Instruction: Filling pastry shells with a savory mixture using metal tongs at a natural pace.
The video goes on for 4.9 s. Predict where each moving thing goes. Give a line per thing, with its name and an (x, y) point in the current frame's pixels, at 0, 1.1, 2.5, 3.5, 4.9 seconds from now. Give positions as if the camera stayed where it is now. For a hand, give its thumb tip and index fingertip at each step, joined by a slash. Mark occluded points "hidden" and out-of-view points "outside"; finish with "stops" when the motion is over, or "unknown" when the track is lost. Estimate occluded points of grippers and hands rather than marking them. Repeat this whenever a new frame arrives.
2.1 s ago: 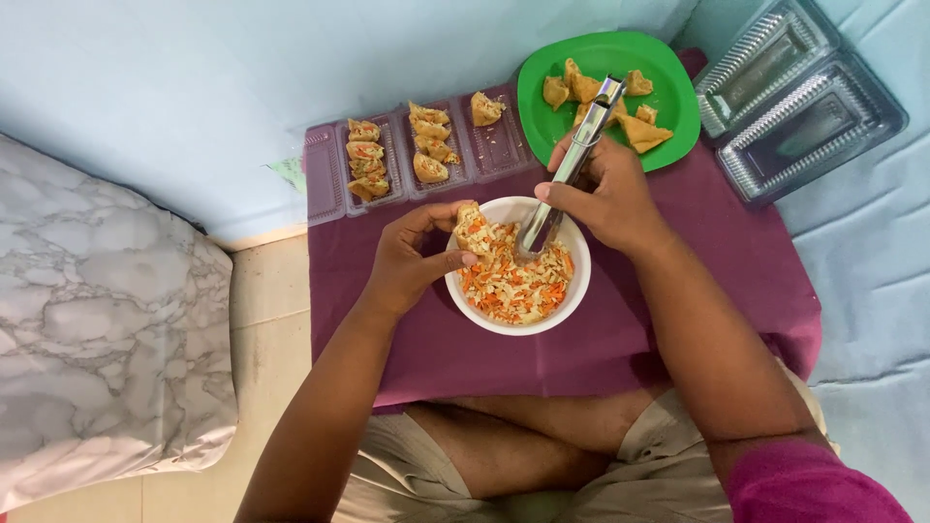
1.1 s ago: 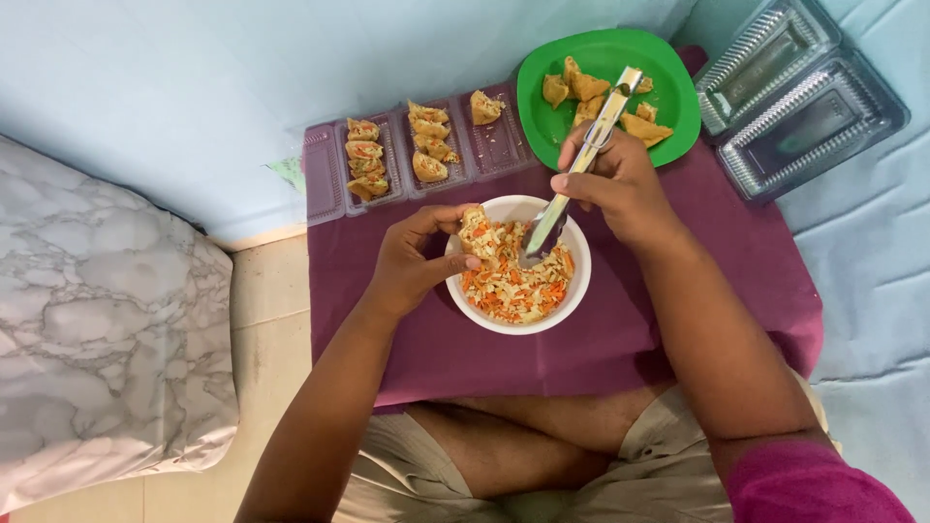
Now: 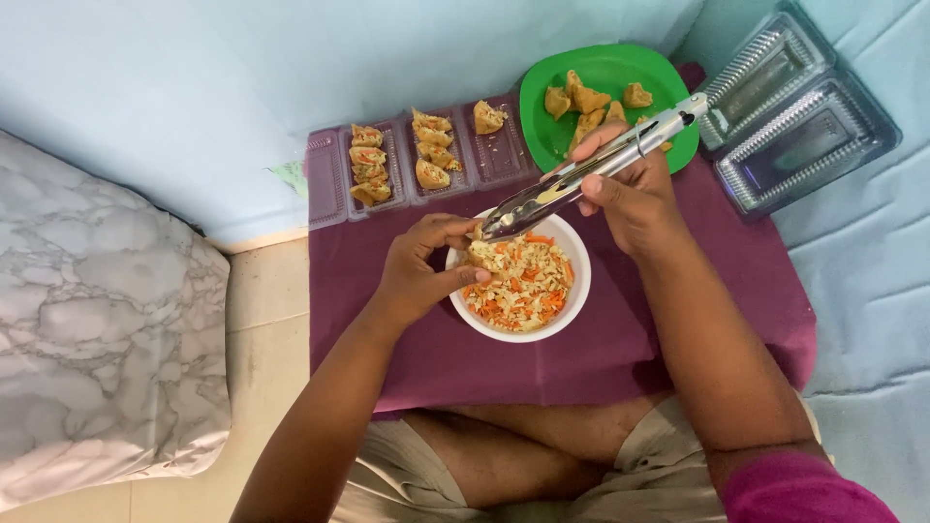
metal tongs: (594, 169) (574, 178) (597, 170) (604, 166) (607, 164)
fried pastry shell: (487, 251) (473, 233) stops
left hand: (489, 278)/(476, 224) (483, 260)/(466, 214) stops
right hand: (583, 179)/(582, 155) (544, 190)/(556, 175) (568, 176)/(582, 169) (567, 175)/(588, 151) (579, 173)/(589, 159)

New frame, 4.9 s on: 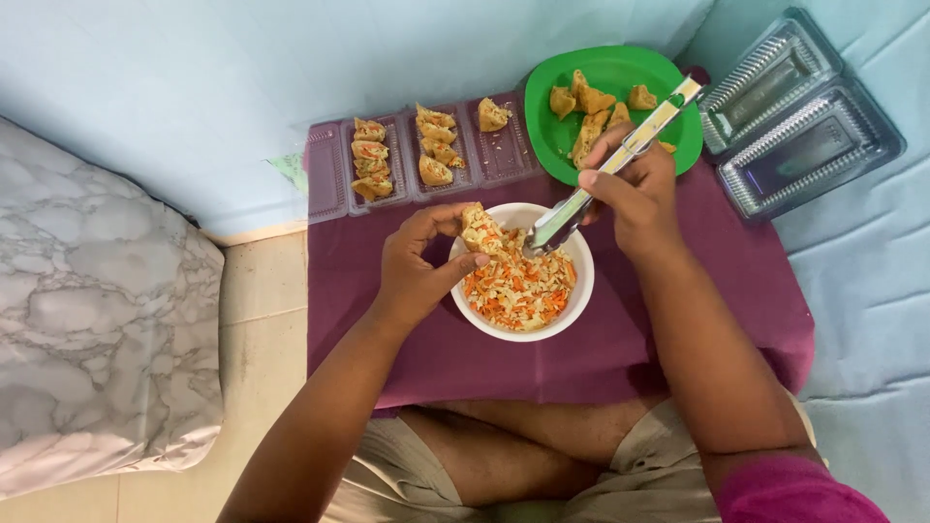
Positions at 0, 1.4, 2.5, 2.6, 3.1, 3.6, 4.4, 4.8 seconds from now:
metal tongs: (612, 167) (611, 169) (586, 165) (593, 161) (608, 157) (620, 152) (620, 158) (614, 159)
right hand: (584, 175)/(594, 162) (605, 167)/(603, 158) (584, 156)/(582, 156) (595, 149)/(592, 151) (608, 145)/(604, 145) (608, 140)/(614, 142) (604, 153)/(611, 151) (603, 155)/(605, 146)

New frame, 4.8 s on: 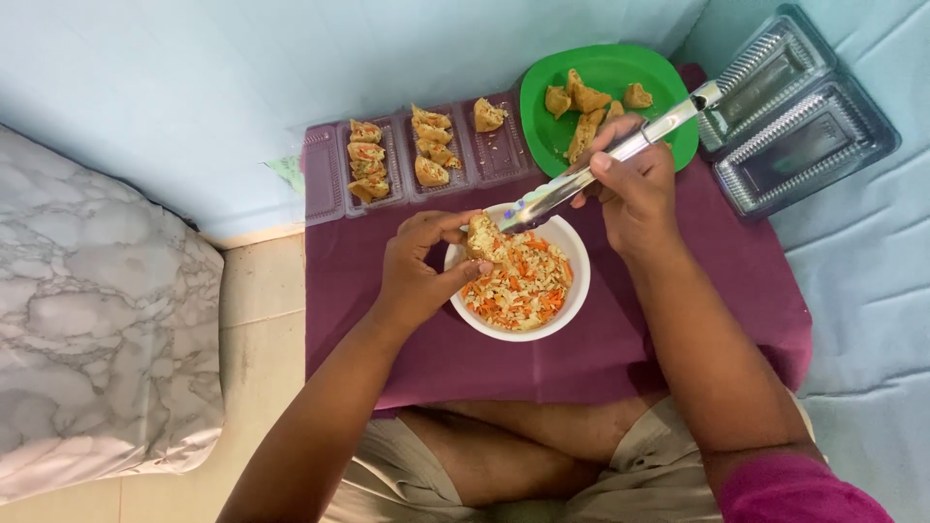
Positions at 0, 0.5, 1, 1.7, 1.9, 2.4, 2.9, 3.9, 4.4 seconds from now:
metal tongs: (609, 158) (605, 178) (604, 181) (632, 164) (631, 170) (620, 168) (615, 169) (595, 174) (590, 173)
left hand: (486, 267)/(473, 217) (487, 267)/(474, 215) (486, 267)/(473, 215) (479, 256)/(456, 204) (478, 257)/(460, 208) (481, 258)/(465, 209) (483, 259)/(470, 211) (483, 257)/(453, 228) (487, 263)/(453, 233)
right hand: (597, 155)/(600, 146) (589, 195)/(588, 166) (584, 213)/(579, 174) (629, 179)/(624, 149) (594, 170)/(606, 159) (595, 156)/(598, 151) (584, 159)/(591, 155) (578, 166)/(577, 159) (561, 190)/(574, 157)

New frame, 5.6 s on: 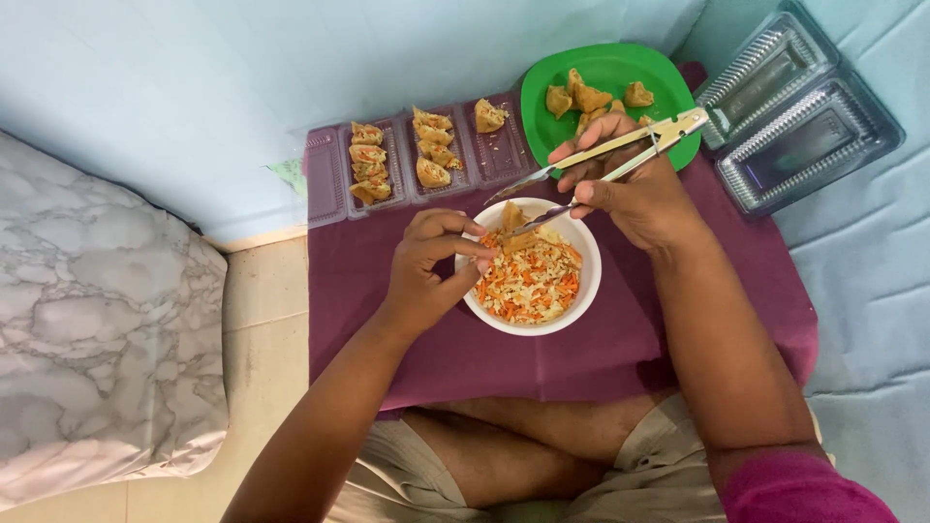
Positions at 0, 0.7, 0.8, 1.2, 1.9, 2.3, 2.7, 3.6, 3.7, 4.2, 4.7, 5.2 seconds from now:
metal tongs: (600, 166) (641, 166) (654, 177) (693, 161) (622, 168) (577, 198) (618, 169) (633, 162) (631, 164) (608, 167) (609, 167) (585, 190)
fried pastry shell: (513, 225) (511, 221) (519, 220) (531, 231) (473, 263) (477, 252) (477, 246) (484, 248) stops
left hand: (486, 262)/(490, 256) (512, 243)/(506, 203) (527, 239)/(517, 203) (531, 244)/(519, 204) (486, 273)/(459, 257) (486, 264)/(460, 251) (479, 260)/(454, 245) (497, 261)/(473, 241) (499, 262)/(471, 246) (500, 263)/(474, 239) stops
right hand: (577, 189)/(585, 142) (597, 211)/(629, 128) (601, 221)/(640, 133) (675, 181)/(724, 93) (599, 199)/(627, 125) (552, 232)/(566, 178) (599, 183)/(628, 148) (624, 174)/(653, 144) (621, 174)/(650, 144) (602, 174)/(629, 146) (615, 171)/(634, 148) (576, 204)/(601, 167)

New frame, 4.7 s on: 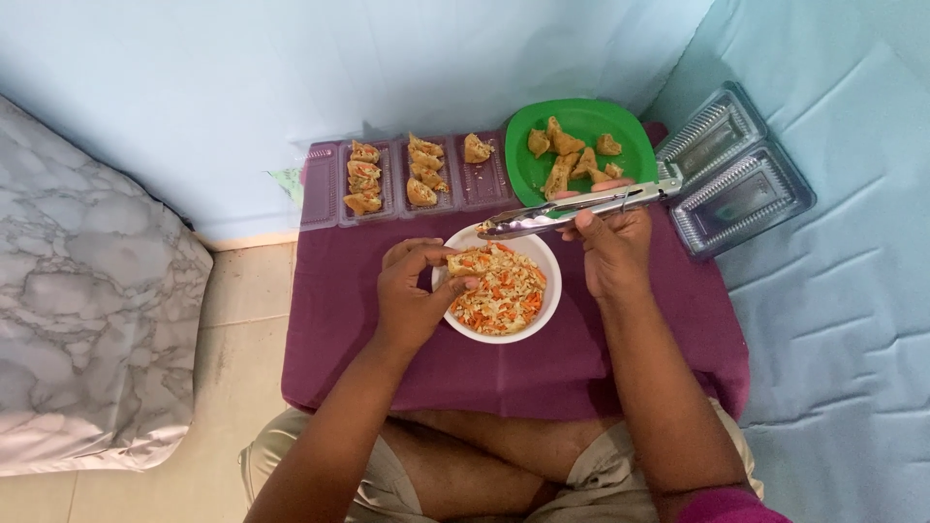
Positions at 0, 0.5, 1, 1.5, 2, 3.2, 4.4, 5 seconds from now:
metal tongs: (580, 206) (558, 224) (572, 217) (560, 225) (570, 222) (607, 213) (590, 215) (574, 221)
right hand: (584, 210)/(602, 193) (549, 235)/(572, 205) (573, 221)/(592, 197) (549, 231)/(575, 206) (570, 225)/(591, 202) (598, 209)/(621, 195) (571, 219)/(596, 201) (573, 223)/(591, 202)

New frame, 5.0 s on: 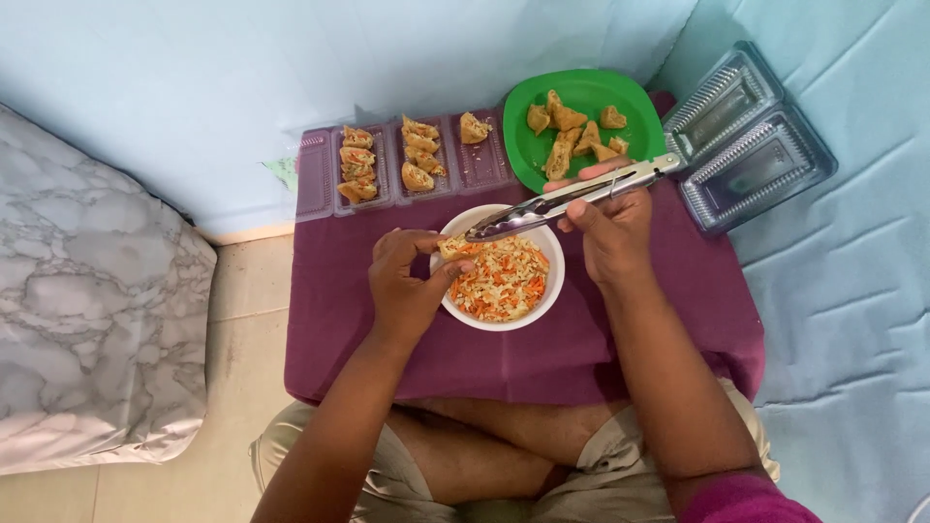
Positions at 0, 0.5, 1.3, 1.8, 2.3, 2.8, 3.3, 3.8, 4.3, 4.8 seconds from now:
metal tongs: (573, 199) (562, 204) (572, 200) (574, 201) (571, 206) (568, 213) (567, 218) (571, 212) (579, 208) (573, 213)
right hand: (571, 202)/(591, 178) (563, 211)/(577, 180) (571, 204)/(587, 181) (573, 205)/(590, 182) (561, 210)/(585, 185) (554, 223)/(580, 199) (545, 229)/(571, 205) (558, 224)/(583, 196) (575, 215)/(598, 190) (555, 220)/(581, 194)

